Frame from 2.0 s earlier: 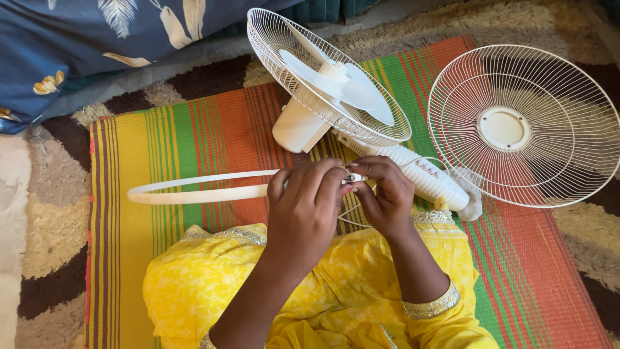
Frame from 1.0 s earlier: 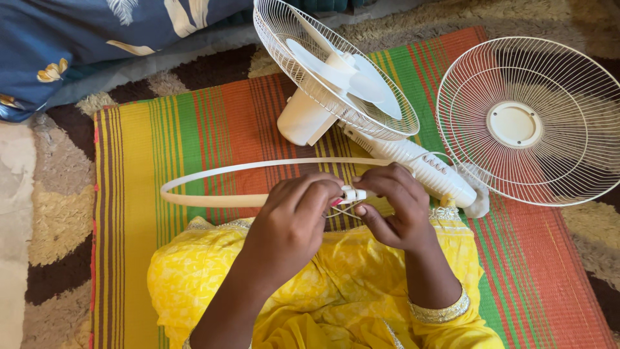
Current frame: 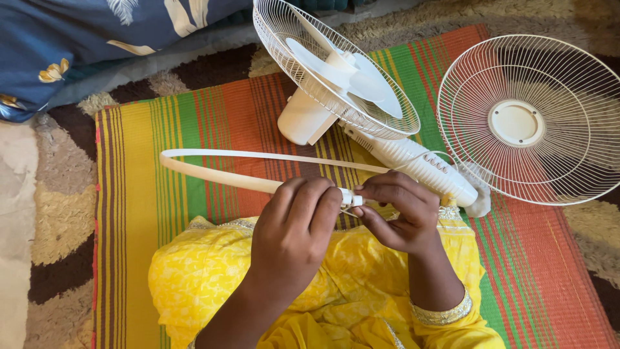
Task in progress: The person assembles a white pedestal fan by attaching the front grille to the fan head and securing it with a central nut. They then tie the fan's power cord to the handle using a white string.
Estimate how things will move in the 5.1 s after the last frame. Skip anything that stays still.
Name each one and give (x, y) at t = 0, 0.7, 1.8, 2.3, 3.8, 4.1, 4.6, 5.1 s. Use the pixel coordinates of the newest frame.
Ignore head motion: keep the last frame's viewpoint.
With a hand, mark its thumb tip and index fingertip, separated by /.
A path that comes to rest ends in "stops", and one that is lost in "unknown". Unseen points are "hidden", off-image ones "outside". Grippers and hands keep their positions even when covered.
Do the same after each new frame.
white plastic fan guard ring: (266, 184) (271, 192) (278, 188) (278, 184) (280, 178) (280, 180) (278, 185) (282, 181)
left hand: (328, 209)/(332, 187) (335, 215)/(338, 190) (338, 216)/(346, 185) (330, 214)/(339, 189) (337, 213)/(344, 192) (333, 213)/(342, 194) (331, 220)/(347, 199) (337, 206)/(342, 187)
right hand: (356, 203)/(364, 190) (352, 207)/(360, 186) (364, 205)/(369, 190) (361, 209)/(367, 189) (370, 212)/(362, 202) (372, 209)/(364, 200) (364, 210)/(365, 202) (352, 207)/(365, 187)

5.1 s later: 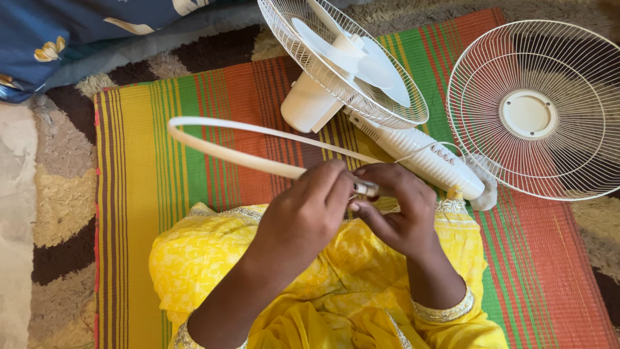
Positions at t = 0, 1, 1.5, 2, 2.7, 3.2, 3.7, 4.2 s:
right hand: (353, 196)/(367, 175) (356, 189)/(367, 176) (362, 186)/(362, 182) (359, 189)/(370, 175) (365, 186)/(370, 183) (368, 186)/(371, 181) (360, 186)/(371, 189) (358, 188)/(367, 175)

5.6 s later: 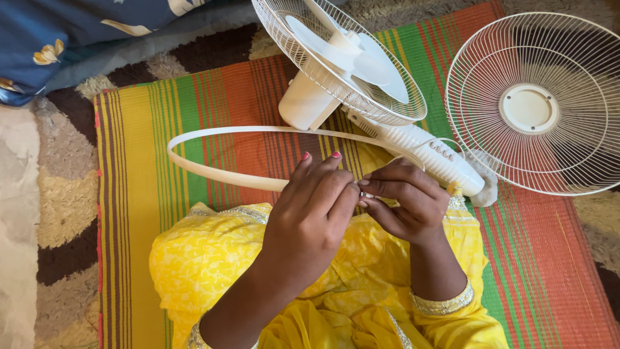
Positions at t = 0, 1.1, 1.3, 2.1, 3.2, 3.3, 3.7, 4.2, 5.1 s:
white plastic fan guard ring: (276, 184) (279, 179) (279, 181) (281, 181) (258, 180) (258, 185) (272, 180) (283, 183) (271, 183)
left hand: (350, 203)/(351, 186) (347, 200)/(352, 179) (348, 201)/(353, 182) (350, 199)/(355, 182) (344, 198)/(342, 183) (341, 200)/(341, 183) (338, 198)/(340, 183) (351, 205)/(352, 191) (339, 198)/(340, 182)
right hand: (356, 196)/(367, 183) (362, 192)/(372, 192) (361, 194)/(375, 191) (362, 191)/(375, 192) (369, 190)/(375, 173) (368, 189)/(375, 173) (362, 194)/(367, 178) (353, 206)/(364, 186) (353, 199)/(353, 175)

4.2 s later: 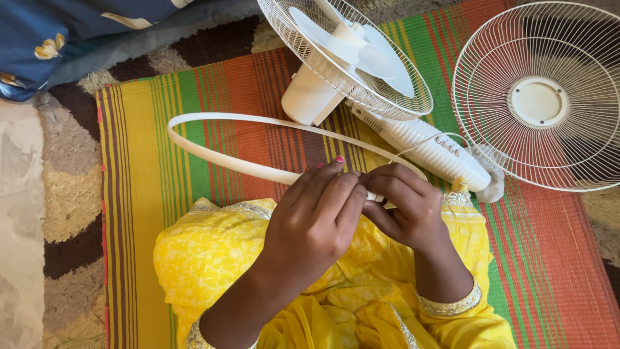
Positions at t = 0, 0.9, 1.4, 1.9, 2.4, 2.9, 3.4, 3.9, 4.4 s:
white plastic fan guard ring: (285, 176) (273, 177) (266, 174) (263, 171) (282, 170) (287, 173) (286, 167) (288, 164) (275, 166)
left hand: (354, 199)/(355, 185) (342, 192)/(342, 176) (346, 195)/(347, 177) (345, 191)/(346, 176) (351, 184)/(352, 169) (360, 192)/(361, 175) (362, 191)/(363, 177) (362, 194)/(364, 178) (354, 195)/(353, 181)
right hand: (356, 199)/(367, 179) (356, 193)/(356, 168) (353, 193)/(358, 169) (351, 193)/(358, 169) (361, 185)/(367, 168) (381, 193)/(378, 178) (378, 199)/(382, 191) (367, 202)/(381, 193) (373, 200)/(373, 192)

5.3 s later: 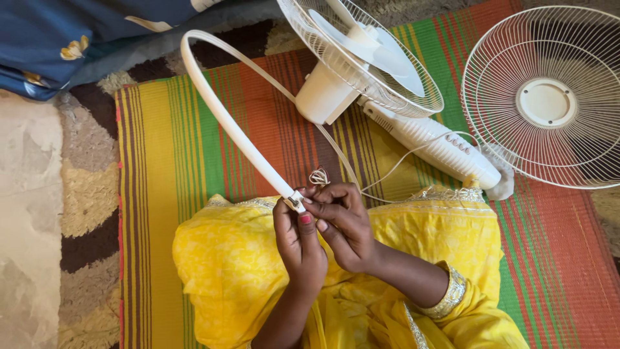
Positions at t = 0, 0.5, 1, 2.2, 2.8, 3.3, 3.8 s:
white plastic fan guard ring: (254, 155) (218, 207) (247, 175) (258, 171) (258, 171) (262, 175) (265, 174)
left hand: (306, 214)/(300, 192) (289, 208)/(288, 189) (307, 190)/(306, 165) (305, 180)/(308, 165) (309, 181)/(309, 166) stops
right hand: (321, 220)/(308, 204) (316, 209)/(308, 194) (316, 181)/(312, 175) (317, 184)/(312, 174) (319, 177)/(317, 172) (324, 175)/(327, 172) (324, 179)/(327, 173)

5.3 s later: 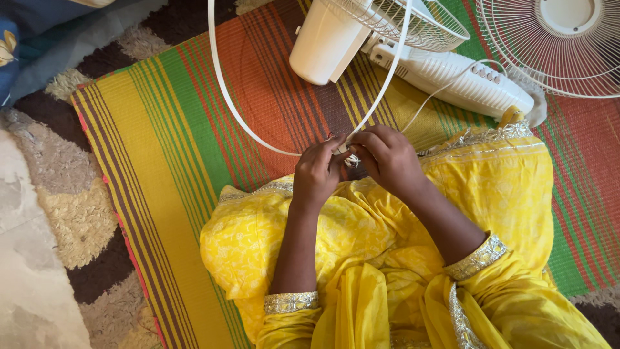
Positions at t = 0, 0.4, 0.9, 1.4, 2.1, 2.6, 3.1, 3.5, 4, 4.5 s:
white plastic fan guard ring: (289, 153) (289, 151) (297, 142) (298, 145) (282, 159) (281, 161) (277, 158) (290, 156) (252, 179) (277, 172)
left hand: (344, 151)/(340, 137) (345, 152)/(341, 136) (354, 150)/(342, 130) (350, 151)/(348, 137) (346, 158)/(341, 145) (351, 164)/(339, 143) (336, 162)/(335, 141) (349, 162)/(352, 145) (356, 163)/(352, 149) (351, 156)/(348, 145)

